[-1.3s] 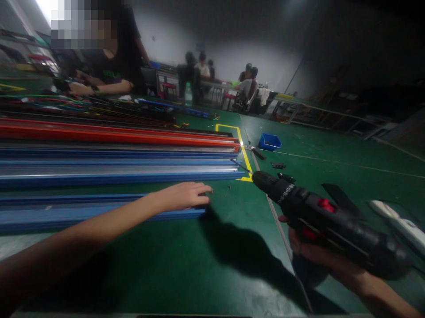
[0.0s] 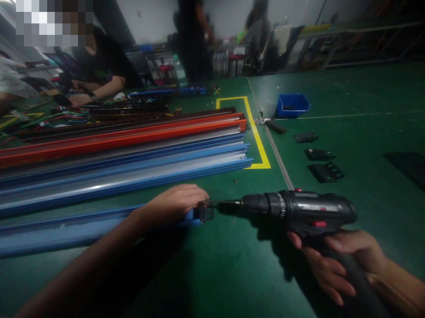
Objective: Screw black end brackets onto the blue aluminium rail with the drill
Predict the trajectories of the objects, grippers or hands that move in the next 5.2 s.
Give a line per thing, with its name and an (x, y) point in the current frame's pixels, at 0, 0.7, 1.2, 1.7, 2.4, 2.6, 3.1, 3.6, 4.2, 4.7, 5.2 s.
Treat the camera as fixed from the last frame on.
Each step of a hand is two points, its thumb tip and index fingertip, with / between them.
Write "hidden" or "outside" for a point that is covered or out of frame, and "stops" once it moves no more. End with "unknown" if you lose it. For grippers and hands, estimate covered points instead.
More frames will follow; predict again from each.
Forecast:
black cordless drill: (313, 218) (312, 223) (308, 222) (308, 221) (308, 220) (308, 220) (308, 220) (304, 217) (301, 217) (301, 219) (298, 219)
right hand: (329, 242)/(299, 244) (322, 253)/(296, 249) (323, 254)/(296, 250) (325, 254)/(298, 249) (325, 255)/(297, 248) (327, 256)/(298, 248) (326, 255)/(297, 248) (323, 251)/(293, 245) (315, 247)/(292, 248) (311, 243)/(296, 251) (308, 241)/(280, 242)

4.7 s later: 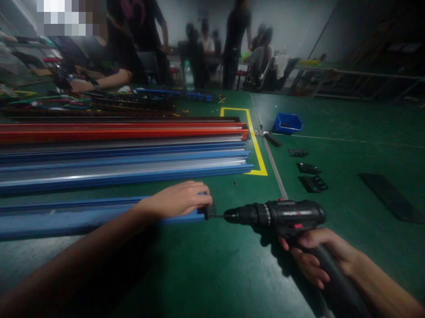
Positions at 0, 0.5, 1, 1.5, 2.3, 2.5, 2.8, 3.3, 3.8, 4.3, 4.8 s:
right hand: (300, 242)/(288, 248) (299, 239)/(274, 241) (303, 250)/(286, 253) (303, 249)/(286, 251) (302, 249)/(284, 248) (305, 251)/(284, 247) (304, 250)/(285, 248) stops

